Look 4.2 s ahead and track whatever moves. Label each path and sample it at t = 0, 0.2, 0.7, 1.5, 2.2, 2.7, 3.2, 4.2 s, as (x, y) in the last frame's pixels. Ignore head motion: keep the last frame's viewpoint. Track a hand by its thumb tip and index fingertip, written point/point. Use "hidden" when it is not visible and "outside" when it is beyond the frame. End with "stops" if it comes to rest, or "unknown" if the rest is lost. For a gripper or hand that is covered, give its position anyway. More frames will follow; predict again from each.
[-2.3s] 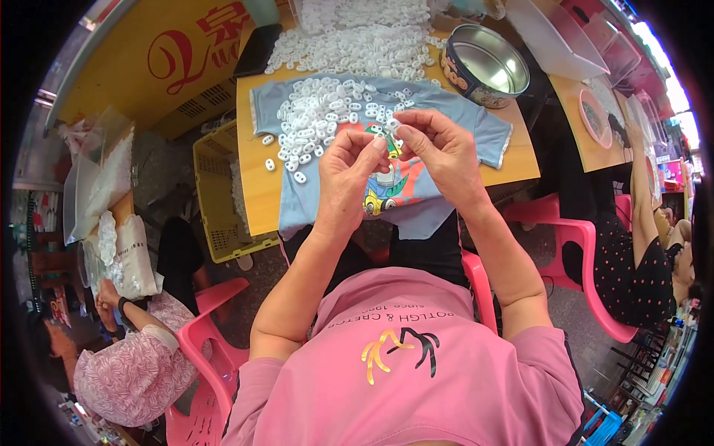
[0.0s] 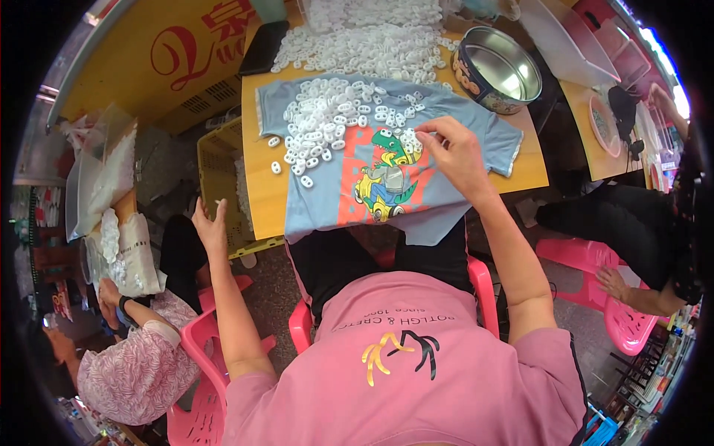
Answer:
small white plastic plunger: hidden hidden (379, 153) (385, 163) (396, 165) (399, 161) (405, 162) (418, 163)
left hand: (216, 198)/(202, 192) (225, 191)/(206, 181) (369, 166)/(373, 155) (379, 163)/(382, 162) (388, 164)/(391, 163) (391, 161)/(395, 161) unknown
right hand: (423, 138)/(420, 131) (399, 135)/(399, 128) (388, 151)/(389, 144) (475, 162)/(475, 156) (468, 173)/(472, 169) (469, 170)/(472, 166) (473, 173)/(475, 169) (430, 155)/(423, 160)

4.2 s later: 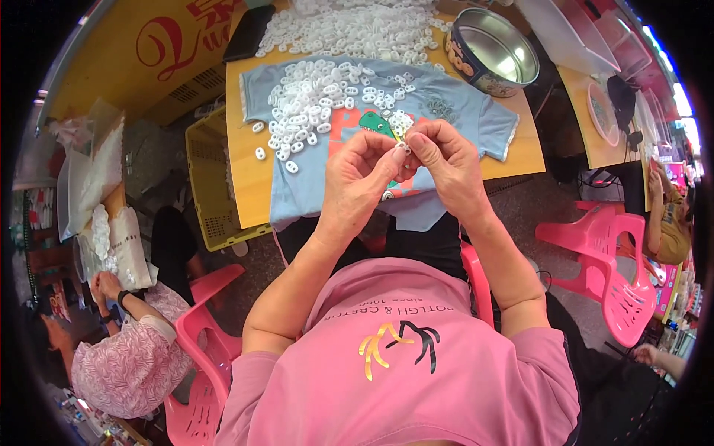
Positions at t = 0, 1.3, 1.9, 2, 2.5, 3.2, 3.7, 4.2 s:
small white plastic plunger: (402, 146) (396, 148) (405, 160) (407, 160) (405, 162) (382, 147) (362, 145) (335, 143)
tiny metal spring: (406, 142) (400, 147) (409, 159) (409, 160) (409, 161) (385, 144) hidden hidden
left hand: (400, 149)/(398, 148) (392, 149)/(391, 150) (404, 164)/(402, 164) (406, 166)/(404, 165) (403, 164)/(402, 164) (378, 151)/(377, 150) (359, 149)/(359, 148) (332, 145)/(334, 148)
right hand: (415, 137)/(408, 142) (409, 147)/(413, 138) (414, 161)/(422, 157) (415, 161)/(421, 159) (410, 161)/(414, 159) (397, 143)/(401, 137) (374, 132)/(376, 136) (353, 102)/(354, 93)

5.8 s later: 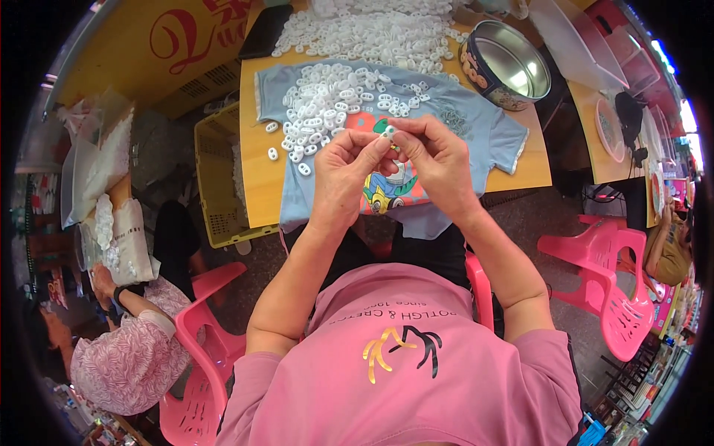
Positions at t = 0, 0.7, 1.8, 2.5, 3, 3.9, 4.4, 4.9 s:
white oval two-hole shell: (389, 132) (365, 158) hidden hidden hidden hidden hidden hidden
small white plastic plunger: hidden hidden hidden hidden (388, 92) (393, 140) (378, 153) (382, 154)
left hand: (384, 140)/(385, 141) (364, 164)/(383, 149) (219, 177)/(200, 174) (319, 172)/(313, 151) (364, 151)/(365, 131) (390, 148)/(392, 141) (375, 156)/(376, 155) (379, 156)/(380, 155)
right hand: (397, 137)/(390, 122) (378, 155)/(372, 119) (375, 96)/(377, 92) (382, 87)/(387, 82) (392, 94)/(395, 89) (403, 145)/(403, 137) (470, 141)/(472, 135) (461, 149)/(468, 146)

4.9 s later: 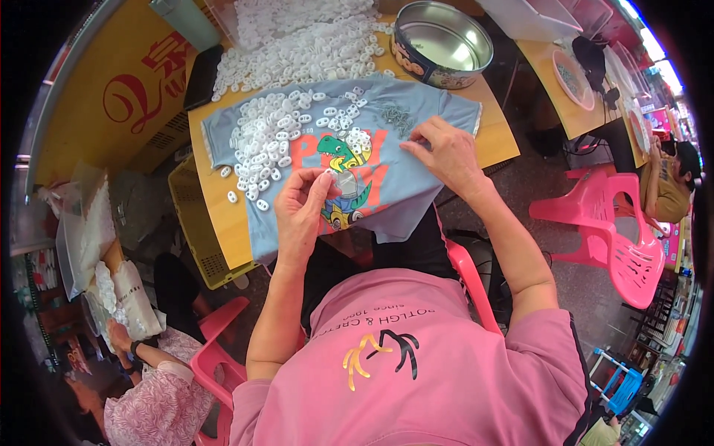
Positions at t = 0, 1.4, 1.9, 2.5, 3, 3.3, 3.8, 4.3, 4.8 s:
small white plastic plunger: (330, 172) (363, 164) (357, 163) (352, 163) (350, 163) (348, 162) (335, 162) (347, 182) (333, 173)
tiny metal spring: hidden (395, 134) (364, 155) (358, 156) (357, 156) (353, 158) (343, 157) (351, 180) hidden
left hand: (327, 175)/(329, 174) (355, 168)/(358, 164) (350, 168)/(354, 163) (349, 169)/(349, 165) (348, 168)/(347, 165) (347, 167)/(347, 165) (331, 165)/(335, 166) (346, 188)/(347, 188) (333, 177)/(333, 177)
right hand: (413, 144)/(420, 139) (401, 129)/(397, 140) (372, 151)/(370, 157) (367, 153)/(367, 156) (365, 154)/(366, 157) (360, 157)/(362, 159) (353, 155)/(354, 151) (357, 184)/(361, 175) (344, 166)/(347, 165)

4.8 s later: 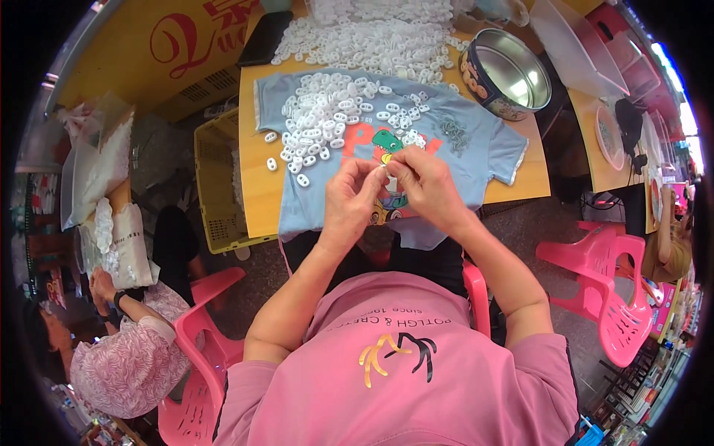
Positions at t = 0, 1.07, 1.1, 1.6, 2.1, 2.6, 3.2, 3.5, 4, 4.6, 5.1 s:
small white plastic plunger: (384, 167) (379, 150) (380, 151) (388, 156) (389, 155) hidden hidden hidden hidden hidden hidden
white oval two-hole shell: (366, 107) (400, 143) (402, 144) (403, 150) (394, 151) (393, 156) (344, 191) (242, 170) hidden hidden hidden
small white plastic plunger: hidden hidden hidden hidden hidden hidden hidden hidden hidden (394, 147) (396, 168)
left hand: (383, 171)/(382, 171) (375, 155)/(377, 154) (377, 156)/(379, 154) (385, 158)/(385, 157) (388, 158)/(389, 159) (382, 165)/(387, 160) (345, 200)/(364, 181) (248, 169)/(249, 154) (218, 179)/(198, 173) (381, 166)/(391, 149) (390, 176)/(390, 165)
right hand: (397, 164)/(399, 163) (413, 142)/(397, 136) (415, 143)/(399, 137) (415, 153)/(404, 141) (403, 156)/(397, 142) (407, 154)/(394, 142) (355, 191)/(355, 145) (398, 132)/(395, 115) (394, 118)/(397, 112) (405, 145)/(396, 154) (406, 171)/(406, 174)

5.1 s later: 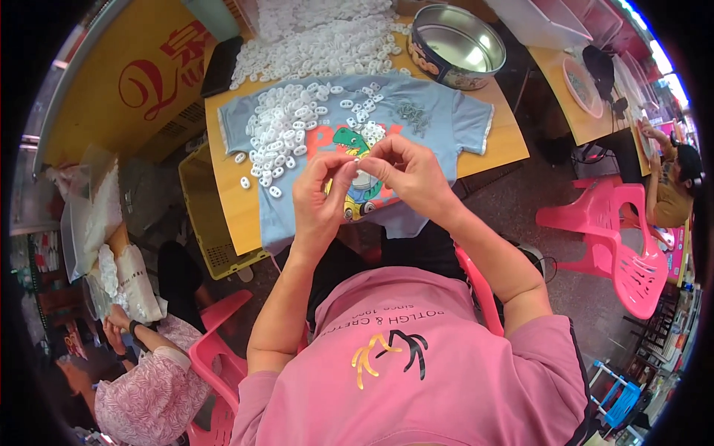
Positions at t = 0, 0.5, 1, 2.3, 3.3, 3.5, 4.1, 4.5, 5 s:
small white plastic plunger: (357, 162) (373, 170) (369, 168) (367, 170) (368, 168) (368, 168) (366, 169) (373, 162) (367, 161)
tiny metal spring: hidden hidden hidden hidden hidden hidden (439, 124) (390, 146) (372, 156)
left hand: (353, 170)/(351, 159) (369, 168)/(370, 166) (363, 169)/(365, 167) (362, 171)/(365, 169) unknown
right hand: (365, 162)/(368, 165) (408, 154)/(411, 149) (427, 136)/(432, 131) (430, 132)/(435, 128) (436, 131)/(441, 128) (434, 133)/(440, 129) (440, 126)/(442, 123) (401, 143)/(393, 140) (382, 153)/(376, 154)

